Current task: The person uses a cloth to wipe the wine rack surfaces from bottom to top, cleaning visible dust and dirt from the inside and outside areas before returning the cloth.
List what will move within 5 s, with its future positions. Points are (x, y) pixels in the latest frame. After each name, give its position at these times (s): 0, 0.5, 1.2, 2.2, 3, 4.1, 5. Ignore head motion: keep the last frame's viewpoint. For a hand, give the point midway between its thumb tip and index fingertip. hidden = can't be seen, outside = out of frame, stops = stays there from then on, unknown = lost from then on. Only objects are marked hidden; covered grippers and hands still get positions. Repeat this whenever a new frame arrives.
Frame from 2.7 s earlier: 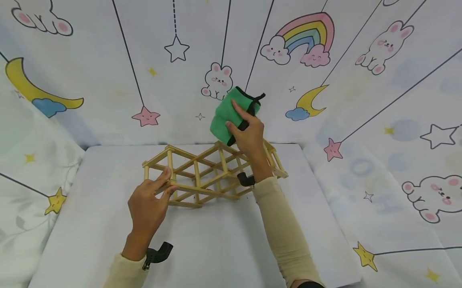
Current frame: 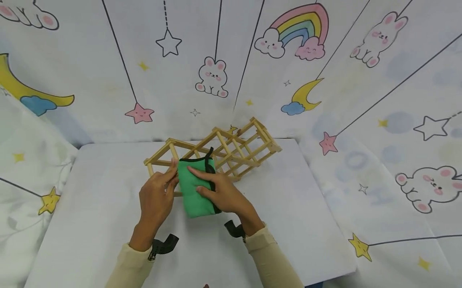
green cloth with black trim: (198, 186) (212, 185) (185, 134) (197, 136) (193, 131) (186, 137) (199, 148)
right hand: (196, 178) (204, 176) (180, 130) (193, 135) (186, 133) (184, 137) (195, 141)

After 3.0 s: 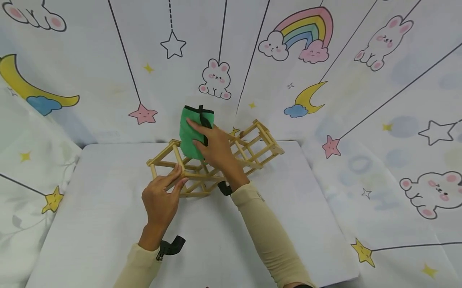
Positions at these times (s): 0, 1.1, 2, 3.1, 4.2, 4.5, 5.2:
green cloth with black trim: (196, 132) (189, 139) (202, 150) (175, 150) (139, 128) (150, 159) (147, 139)
left hand: (184, 173) (185, 173) (185, 173) (158, 185) (157, 187) stops
right hand: (189, 134) (187, 138) (197, 142) (168, 146) (135, 137) (140, 160) (142, 144)

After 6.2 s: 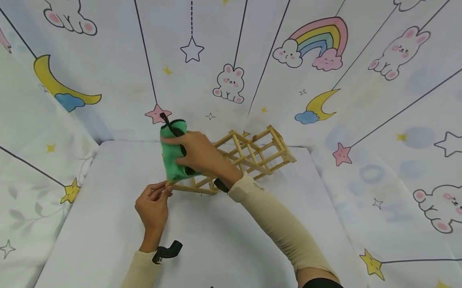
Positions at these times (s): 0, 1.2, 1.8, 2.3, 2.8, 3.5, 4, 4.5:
green cloth with black trim: (177, 150) (289, 157) (286, 177) (299, 165) (288, 187) (250, 143) (258, 144) (295, 174)
wooden lattice wine rack: (230, 162) (227, 160) (238, 164) (239, 164) (241, 174) (241, 174) (243, 175) (240, 173)
left hand: (168, 184) (193, 156) (197, 135) (234, 160) (224, 154) (247, 201) (246, 202) (242, 179)
right hand: (167, 155) (291, 150) (288, 167) (300, 157) (287, 180) (249, 138) (258, 138) (297, 164)

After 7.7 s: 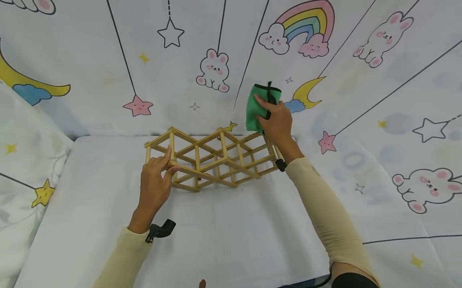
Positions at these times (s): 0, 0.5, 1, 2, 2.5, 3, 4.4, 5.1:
green cloth with black trim: hidden hidden (243, 109) (205, 143) (189, 143) hidden (273, 157) (246, 136)
wooden lattice wine rack: (213, 159) (214, 160) (215, 162) (215, 160) (216, 159) (216, 159) (220, 162) (220, 173)
left hand: (175, 157) (178, 160) (178, 161) (178, 161) (180, 162) (181, 161) (210, 149) (212, 181)

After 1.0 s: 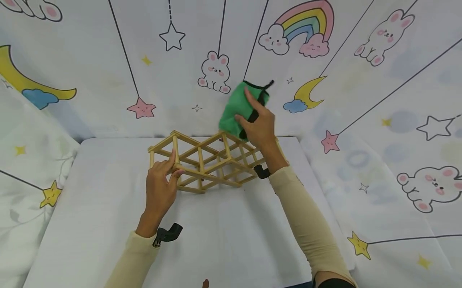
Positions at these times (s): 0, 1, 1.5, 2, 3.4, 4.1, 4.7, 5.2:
green cloth with black trim: (243, 110) (207, 144) (191, 144) hidden (275, 156) (246, 136) (232, 149) (259, 135)
wooden lattice wine rack: (217, 162) (216, 160) (217, 159) (217, 159) (222, 162) (222, 173) (206, 175) (205, 166)
left hand: (180, 161) (180, 161) (182, 162) (183, 161) (211, 149) (213, 180) (179, 177) (191, 193)
right hand: (232, 105) (201, 135) (187, 136) unknown

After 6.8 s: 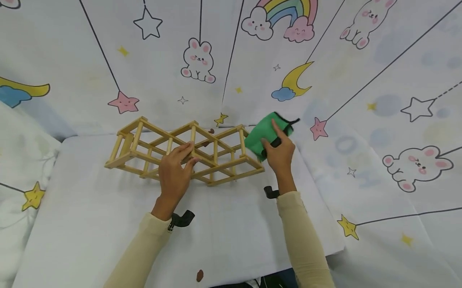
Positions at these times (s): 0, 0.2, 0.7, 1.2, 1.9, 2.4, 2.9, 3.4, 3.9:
green cloth with black trim: (268, 136) (283, 136) (265, 171) (264, 168) (223, 179) (213, 184) (219, 173) (219, 172) (191, 179)
left hand: (200, 152) (199, 150) (137, 149) (138, 152) (141, 153) stops
right hand: (272, 129) (284, 130) (264, 161) (263, 157) (228, 166) (215, 171) (216, 163) (218, 164) (187, 173)

